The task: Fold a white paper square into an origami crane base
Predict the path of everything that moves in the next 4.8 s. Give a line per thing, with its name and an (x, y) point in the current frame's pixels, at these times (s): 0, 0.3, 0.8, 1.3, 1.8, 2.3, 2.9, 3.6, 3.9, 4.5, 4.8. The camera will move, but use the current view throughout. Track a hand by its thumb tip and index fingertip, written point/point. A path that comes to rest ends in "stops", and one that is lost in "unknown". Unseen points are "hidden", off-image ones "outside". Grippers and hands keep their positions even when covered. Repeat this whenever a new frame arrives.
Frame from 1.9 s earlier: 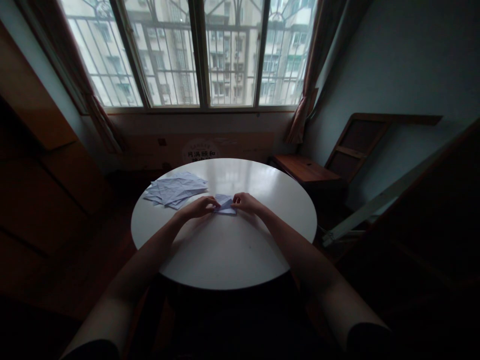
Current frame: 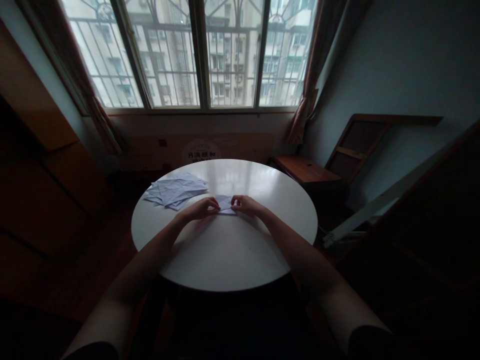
small folded white origami paper: (225, 205) (225, 203) (226, 198) (228, 190) stops
left hand: (220, 212)/(221, 212) (220, 211)/(223, 210) (224, 210)/(226, 207) (231, 201)/(231, 194) (230, 202)/(230, 194) (229, 202)/(231, 194) (230, 201)/(231, 192) stops
right hand: (232, 208)/(231, 206) (233, 206)/(232, 204) (234, 199)/(234, 198) (236, 193)/(234, 192) (235, 195)/(233, 192) (235, 195)/(232, 193) (233, 197)/(231, 192) (232, 197)/(230, 190) (240, 183)/(236, 190) (247, 185)/(241, 184) (246, 184)/(242, 185)

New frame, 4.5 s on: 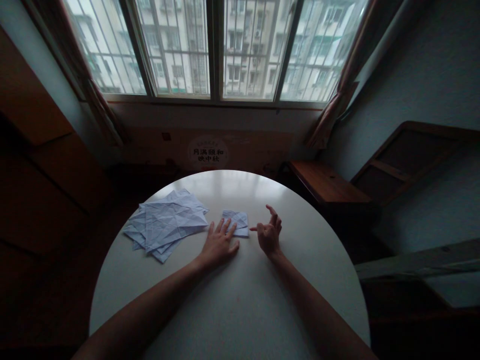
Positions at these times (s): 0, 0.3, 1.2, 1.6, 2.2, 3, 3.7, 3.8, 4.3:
left hand: (239, 242)/(238, 225) (238, 242)/(237, 224) (237, 242)/(238, 232) (238, 245)/(241, 232) (239, 245)/(242, 237) (234, 239)/(239, 234) (235, 241)/(241, 233) (234, 240)/(240, 233) (234, 239)/(236, 237)
right hand: (260, 223)/(252, 218) (259, 222)/(253, 220) (238, 240)/(235, 231) (242, 235)/(242, 237) (248, 227)/(248, 218) (249, 228)/(248, 220) (247, 230)/(242, 227) (245, 231)/(241, 228) (243, 234)/(239, 237)

